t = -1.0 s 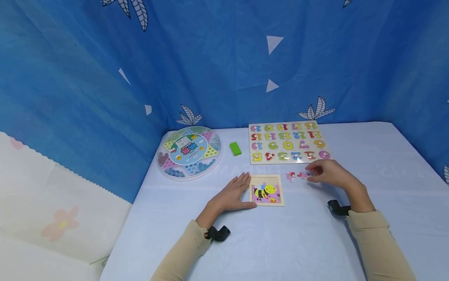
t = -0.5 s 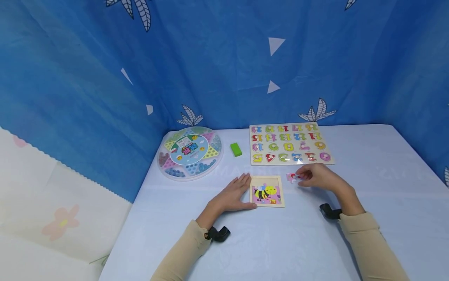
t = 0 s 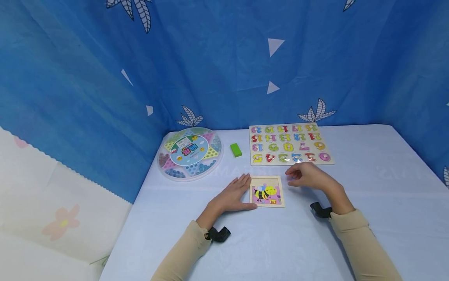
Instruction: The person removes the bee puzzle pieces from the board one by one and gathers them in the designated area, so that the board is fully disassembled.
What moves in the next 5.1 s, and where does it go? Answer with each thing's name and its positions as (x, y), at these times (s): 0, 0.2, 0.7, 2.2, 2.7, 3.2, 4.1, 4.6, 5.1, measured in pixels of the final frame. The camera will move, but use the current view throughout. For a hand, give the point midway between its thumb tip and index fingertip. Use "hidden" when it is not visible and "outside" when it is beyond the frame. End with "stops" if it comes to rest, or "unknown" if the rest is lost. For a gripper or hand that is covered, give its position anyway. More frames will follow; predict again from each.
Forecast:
pink puzzle piece with bee tail: (256, 191) (256, 191) (256, 191) (256, 191) (257, 190) (257, 190) (258, 188) (261, 188) (267, 188)
right hand: (288, 182) (283, 182) (270, 183) (256, 193) (255, 193) (256, 193) (256, 192) (260, 192) (267, 191)

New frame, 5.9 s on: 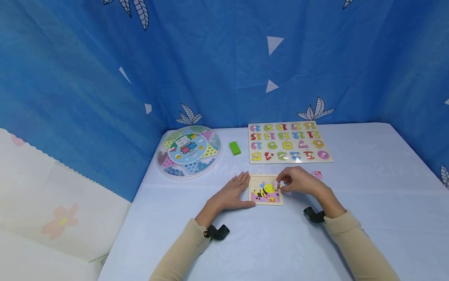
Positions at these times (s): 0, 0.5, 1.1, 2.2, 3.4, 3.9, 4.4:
pink puzzle piece with bee tail: (279, 185) (287, 184) (292, 186) (292, 188) (292, 188) hidden hidden
right hand: (279, 188) (287, 188) (293, 190) (293, 191) (292, 190) (284, 190) (276, 190)

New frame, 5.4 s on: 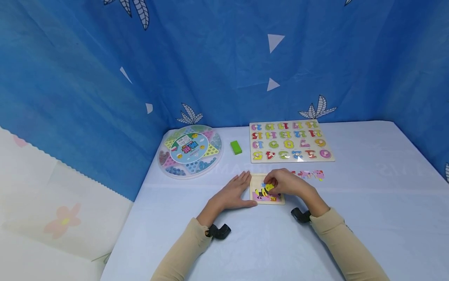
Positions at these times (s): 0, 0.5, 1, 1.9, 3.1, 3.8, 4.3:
puzzle piece with bee wings and stripes: (267, 187) (266, 187) (266, 186) (267, 186) (274, 184) (282, 186) (291, 186)
right hand: (266, 191) (266, 189) (265, 189) (266, 188) (274, 187) (283, 187) (292, 188)

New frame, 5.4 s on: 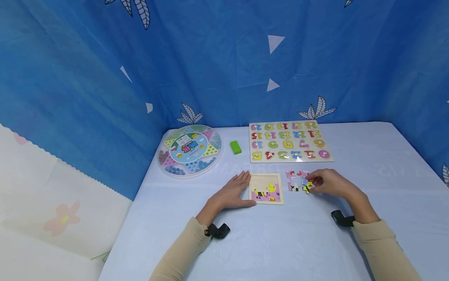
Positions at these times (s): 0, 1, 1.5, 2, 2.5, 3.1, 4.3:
right hand: (309, 189) (310, 188) (309, 188) (309, 188) (309, 189) (307, 186) (283, 187)

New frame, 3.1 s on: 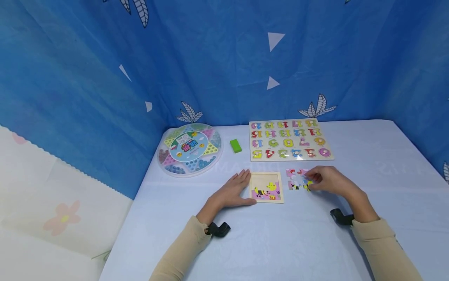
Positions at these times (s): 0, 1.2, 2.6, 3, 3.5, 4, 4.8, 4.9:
right hand: (307, 185) (284, 185) (274, 190) (275, 191) (274, 190) (274, 189) (280, 187) (281, 187)

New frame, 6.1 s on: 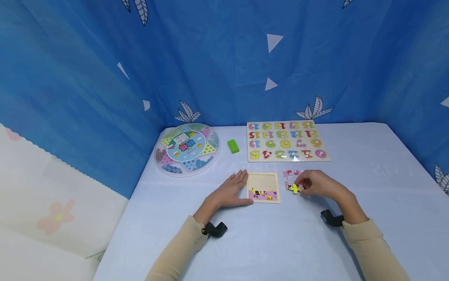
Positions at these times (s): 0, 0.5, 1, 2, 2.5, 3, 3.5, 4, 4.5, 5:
puzzle piece with yellow bee face: (296, 188) (305, 187) (314, 186) (317, 186) (317, 186) (318, 186) (318, 186) (317, 186) hidden hidden
right hand: (299, 192) (307, 192) (317, 191) (320, 191) (320, 190) (320, 191) (320, 190) (314, 188) (303, 188) (285, 188)

